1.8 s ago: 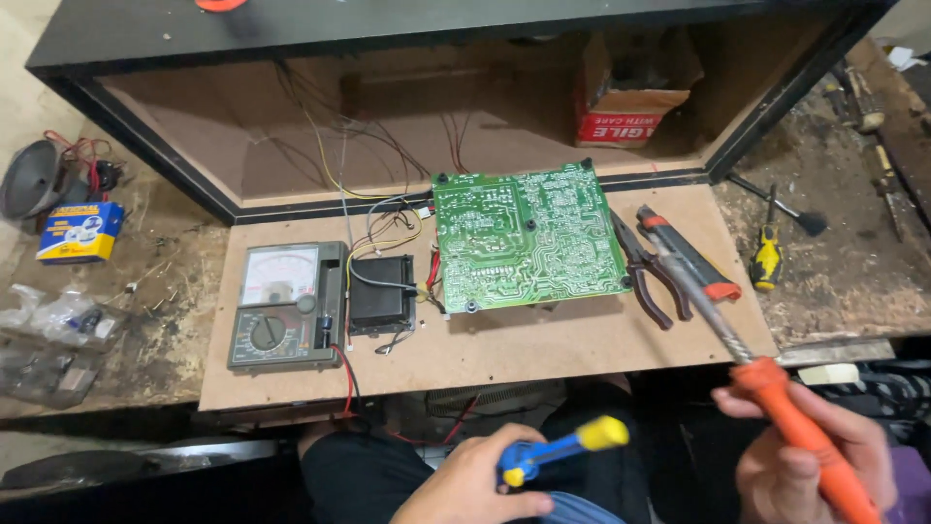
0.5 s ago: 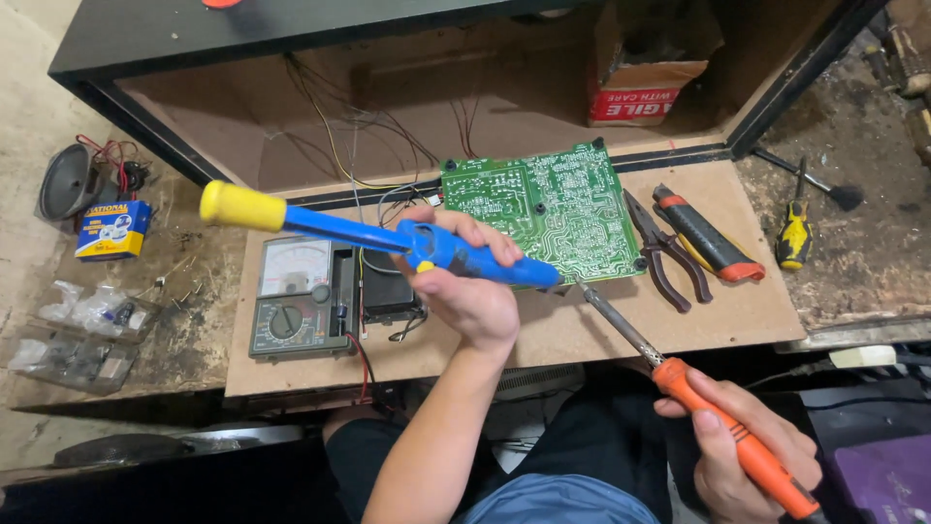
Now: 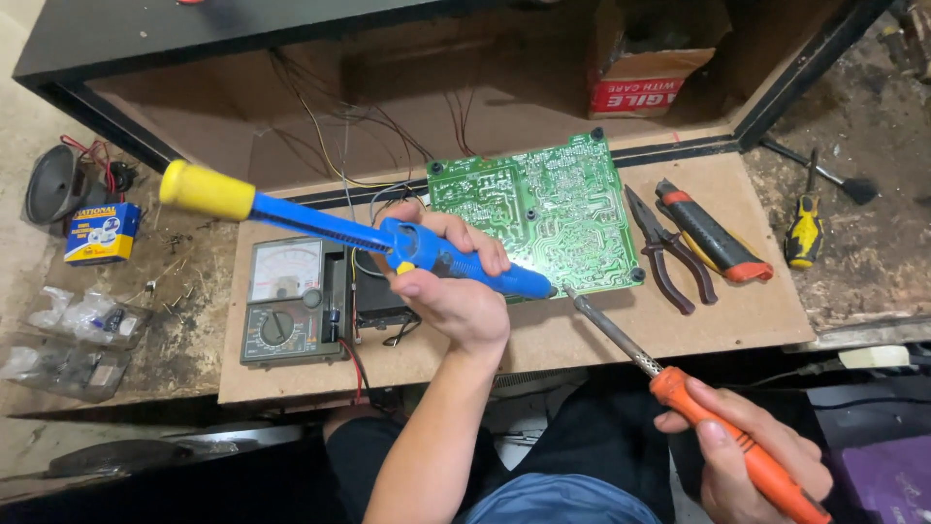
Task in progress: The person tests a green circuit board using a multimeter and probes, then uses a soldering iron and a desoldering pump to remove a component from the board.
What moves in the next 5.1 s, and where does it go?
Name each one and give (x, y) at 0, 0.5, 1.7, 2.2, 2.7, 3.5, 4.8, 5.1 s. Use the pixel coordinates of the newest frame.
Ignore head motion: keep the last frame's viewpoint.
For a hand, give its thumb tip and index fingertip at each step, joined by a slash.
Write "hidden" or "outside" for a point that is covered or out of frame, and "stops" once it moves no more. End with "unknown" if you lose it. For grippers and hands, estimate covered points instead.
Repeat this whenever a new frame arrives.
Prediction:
blue and yellow desoldering pump: (407, 246) (415, 239) (424, 248) (634, 477) (625, 494) (379, 212) (404, 231) (410, 234)
orange-handled soldering iron: (671, 387) (688, 371) (694, 369) (823, 328) (666, 424) (641, 406) (635, 410) (622, 413)
left hand: (398, 290)/(423, 215) (409, 281)/(430, 210) (407, 269)/(434, 221) (647, 507)/(640, 456) (660, 500)/(660, 477) (353, 237)/(382, 178) (391, 257)/(405, 201) (396, 260)/(410, 202)
right hand: (707, 414)/(698, 379) (729, 401)/(714, 365) (737, 393)/(726, 356) (869, 364)/(864, 326) (710, 512)/(672, 460) (653, 455)/(650, 410) (635, 449)/(638, 418) (618, 469)/(637, 410)

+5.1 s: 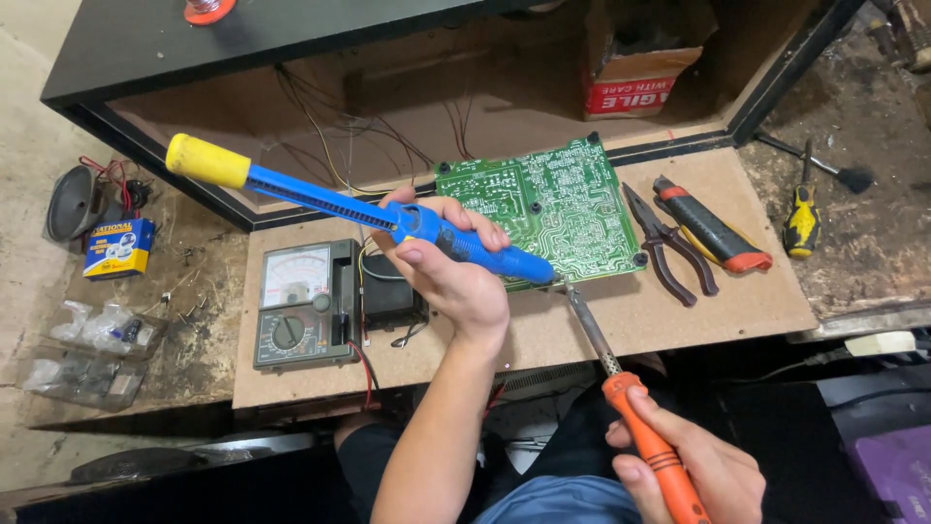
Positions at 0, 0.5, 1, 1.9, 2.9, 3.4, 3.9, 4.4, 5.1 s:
blue and yellow desoldering pump: (415, 226) (416, 225) (424, 226) (633, 470) (413, 308) (456, 314) (436, 319) (425, 320) (375, 326)
orange-handled soldering iron: (624, 392) (629, 391) (636, 380) (781, 340) (741, 375) (699, 356) (674, 335) (642, 330) (706, 300)
left hand: (402, 248)/(413, 197) (401, 250)/(417, 196) (420, 255)/(424, 203) (631, 492)/(636, 449) (347, 257)/(375, 267) (389, 263)/(416, 272) (379, 276)/(403, 282) (384, 274)/(414, 303) (339, 286)/(377, 312)
right hand: (622, 445)/(638, 388) (636, 455)/(647, 390) (670, 432)/(655, 382) (847, 387)/(811, 342) (723, 441)/(741, 407) (638, 393)/(685, 394) (634, 372)/(656, 365) (624, 358)/(629, 358) (674, 356)/(693, 323)

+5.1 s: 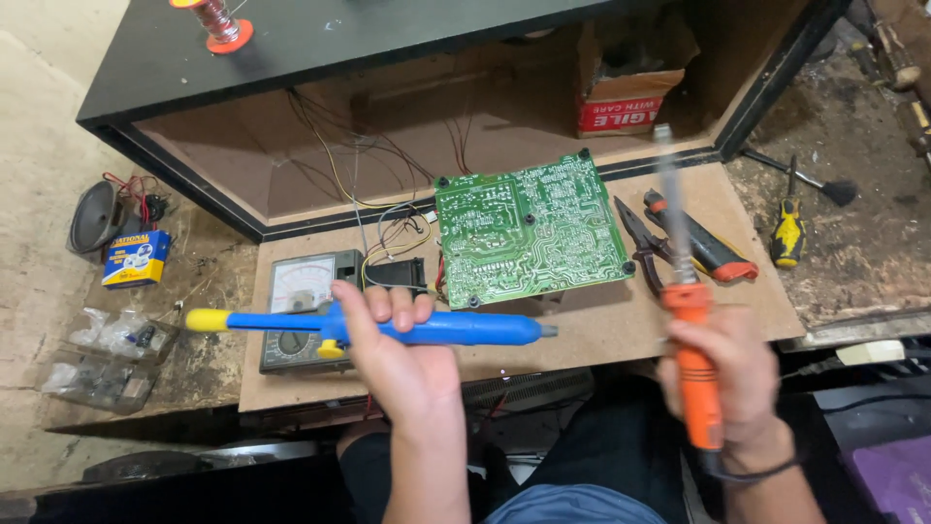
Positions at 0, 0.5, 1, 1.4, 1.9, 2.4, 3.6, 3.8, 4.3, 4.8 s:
blue and yellow desoldering pump: (371, 325) (382, 337) (646, 288) (842, 193) (852, 228) (572, 351) (369, 172) (377, 173) (380, 178) (384, 177)
orange-handled soldering iron: (688, 303) (742, 333) (816, 375) (899, 319) (891, 397) (745, 400) (670, 222) (666, 228) (660, 235) (658, 238)
left hand: (337, 287)/(373, 311) (385, 301)/(405, 312) (597, 366)/(562, 302) (570, 317)/(540, 317) (567, 298)/(545, 318) (626, 398)/(587, 326) (343, 191)/(367, 141) (354, 190)/(375, 143) (360, 194)/(378, 148) (366, 192)/(384, 149)

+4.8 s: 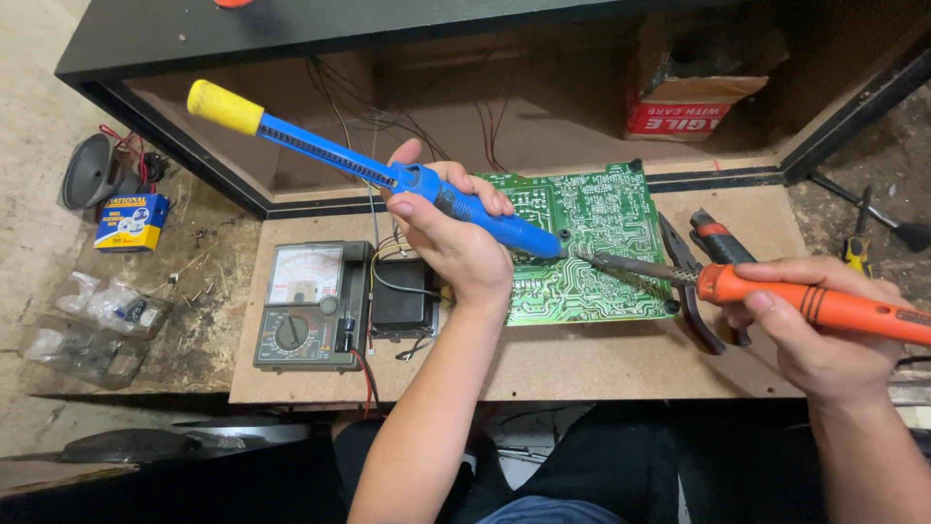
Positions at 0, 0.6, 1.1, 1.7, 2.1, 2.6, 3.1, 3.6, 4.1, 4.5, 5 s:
blue and yellow desoldering pump: (415, 185) (416, 184) (420, 184) (442, 172) (344, 238) (652, 504) (680, 474) (366, 234) (418, 192) (426, 192) (428, 191)
orange-handled soldering iron: (722, 285) (712, 305) (710, 303) (714, 299) (814, 321) (828, 393) (742, 380) (763, 274) (745, 293) (740, 300) (745, 308)
left hand: (394, 205)/(417, 148) (395, 207)/(419, 150) (400, 209)/(425, 150) (438, 180)/(454, 154) (319, 268)/(369, 190) outside/(651, 484) (687, 518)/(672, 454) (326, 283)/(371, 180) (393, 237)/(422, 148) (405, 229)/(429, 152) (410, 229)/(429, 152)
right hand: (748, 287)/(751, 265) (732, 339)/(731, 306) (731, 335)/(729, 303) (734, 327)/(733, 292) (870, 353)/(860, 309) (874, 419)/(846, 395) (806, 457)/(755, 398) (812, 284)/(797, 257) (783, 305)/(774, 280) (775, 313)/(768, 293) (776, 324)/(767, 307)

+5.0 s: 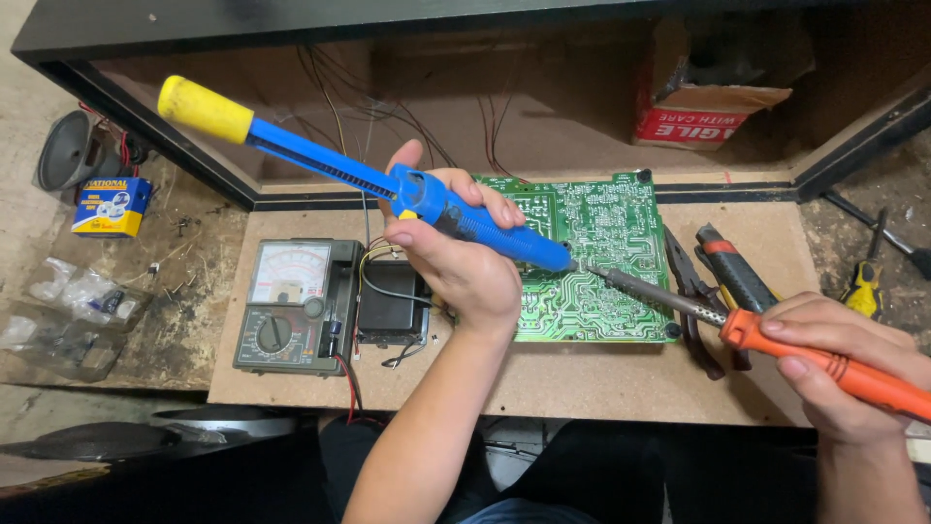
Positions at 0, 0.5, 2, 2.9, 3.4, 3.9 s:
orange-handled soldering iron: (745, 329) (738, 336) (729, 335) (728, 344) stops
left hand: (392, 237)/(418, 150) (399, 231)/(423, 147) (407, 233)/(426, 158) (415, 237)/(423, 162) stops
right hand: (777, 348)/(768, 329) (758, 369)/(758, 341) (767, 345)/(769, 323) (759, 360)/(764, 331) stops

